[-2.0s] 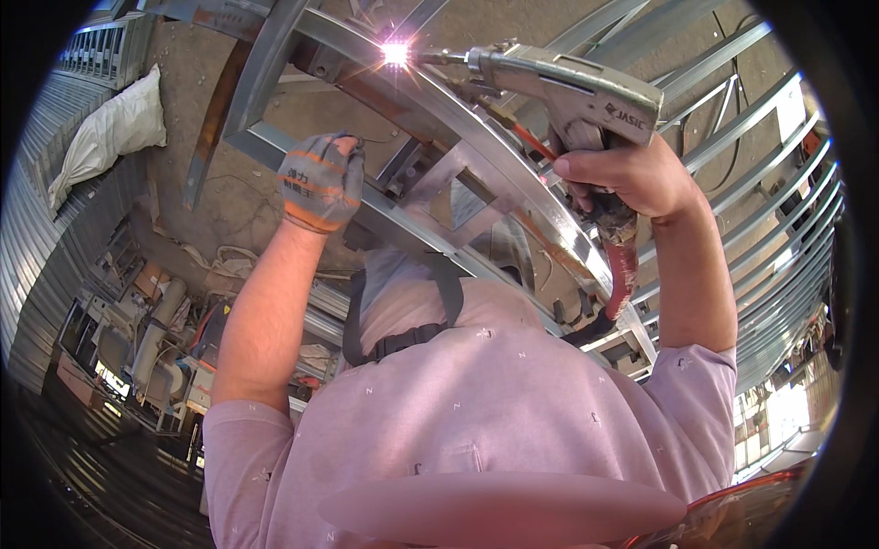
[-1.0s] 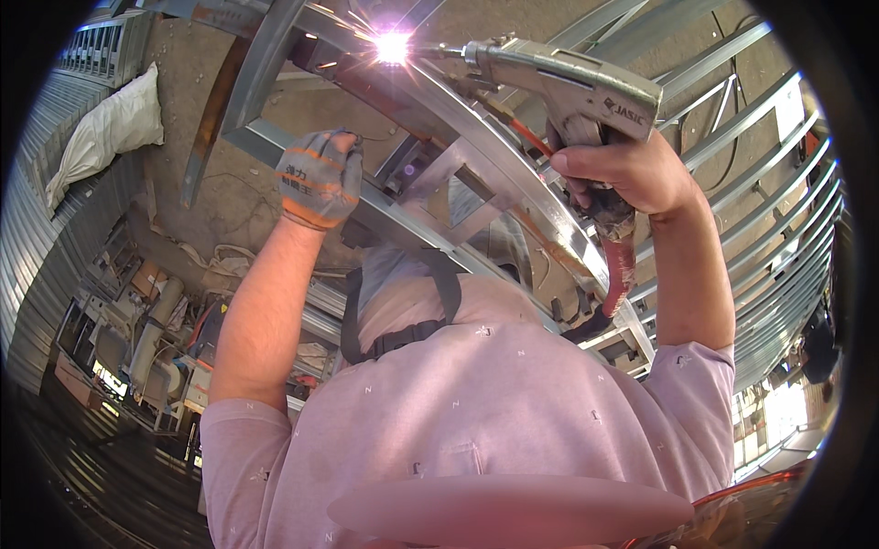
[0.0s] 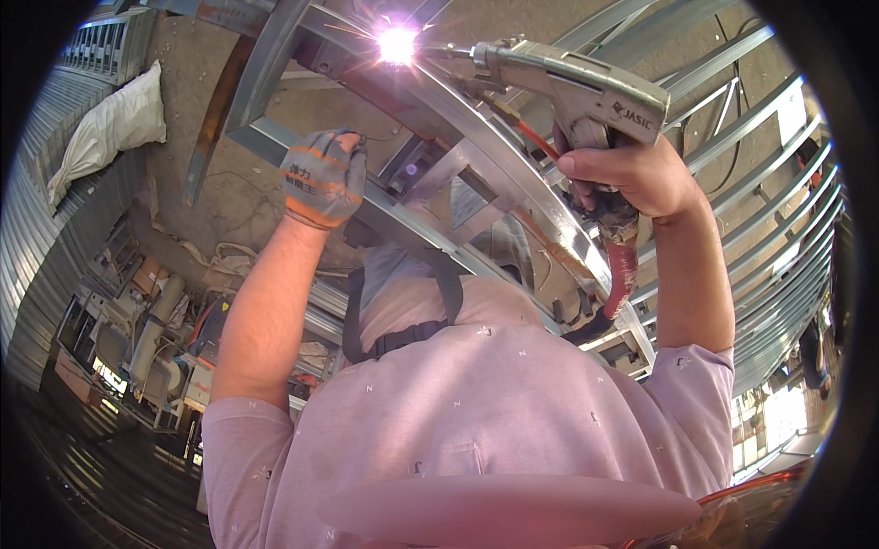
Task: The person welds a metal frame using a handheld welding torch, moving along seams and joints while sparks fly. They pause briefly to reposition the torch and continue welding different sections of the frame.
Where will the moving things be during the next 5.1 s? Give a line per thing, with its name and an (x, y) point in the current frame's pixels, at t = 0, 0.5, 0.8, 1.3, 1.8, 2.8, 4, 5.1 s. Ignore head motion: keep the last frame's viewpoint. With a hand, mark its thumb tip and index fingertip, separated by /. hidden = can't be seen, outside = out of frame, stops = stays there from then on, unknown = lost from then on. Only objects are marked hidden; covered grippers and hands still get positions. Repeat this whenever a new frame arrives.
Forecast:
JASIC handheld welding torch: (584, 96) (585, 99) (584, 98) (578, 96) (591, 100) (624, 180) (624, 184) (583, 103)
right hand: (563, 162)/(558, 150) (567, 169)/(556, 144) (564, 167)/(554, 146) (559, 165)/(550, 148) (571, 172)/(566, 160) (605, 243)/(599, 219) (604, 243)/(600, 222) (559, 179)/(555, 162)

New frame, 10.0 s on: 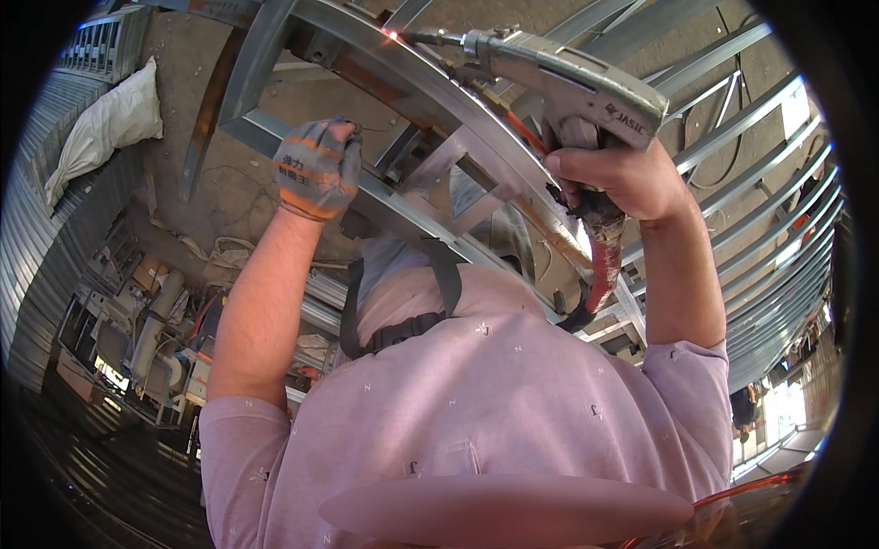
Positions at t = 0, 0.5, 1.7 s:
JASIC handheld welding torch: (578, 86) (635, 124) (773, 166)
right hand: (552, 164)/(547, 146) (607, 200)/(592, 161) (745, 232)/(713, 185)

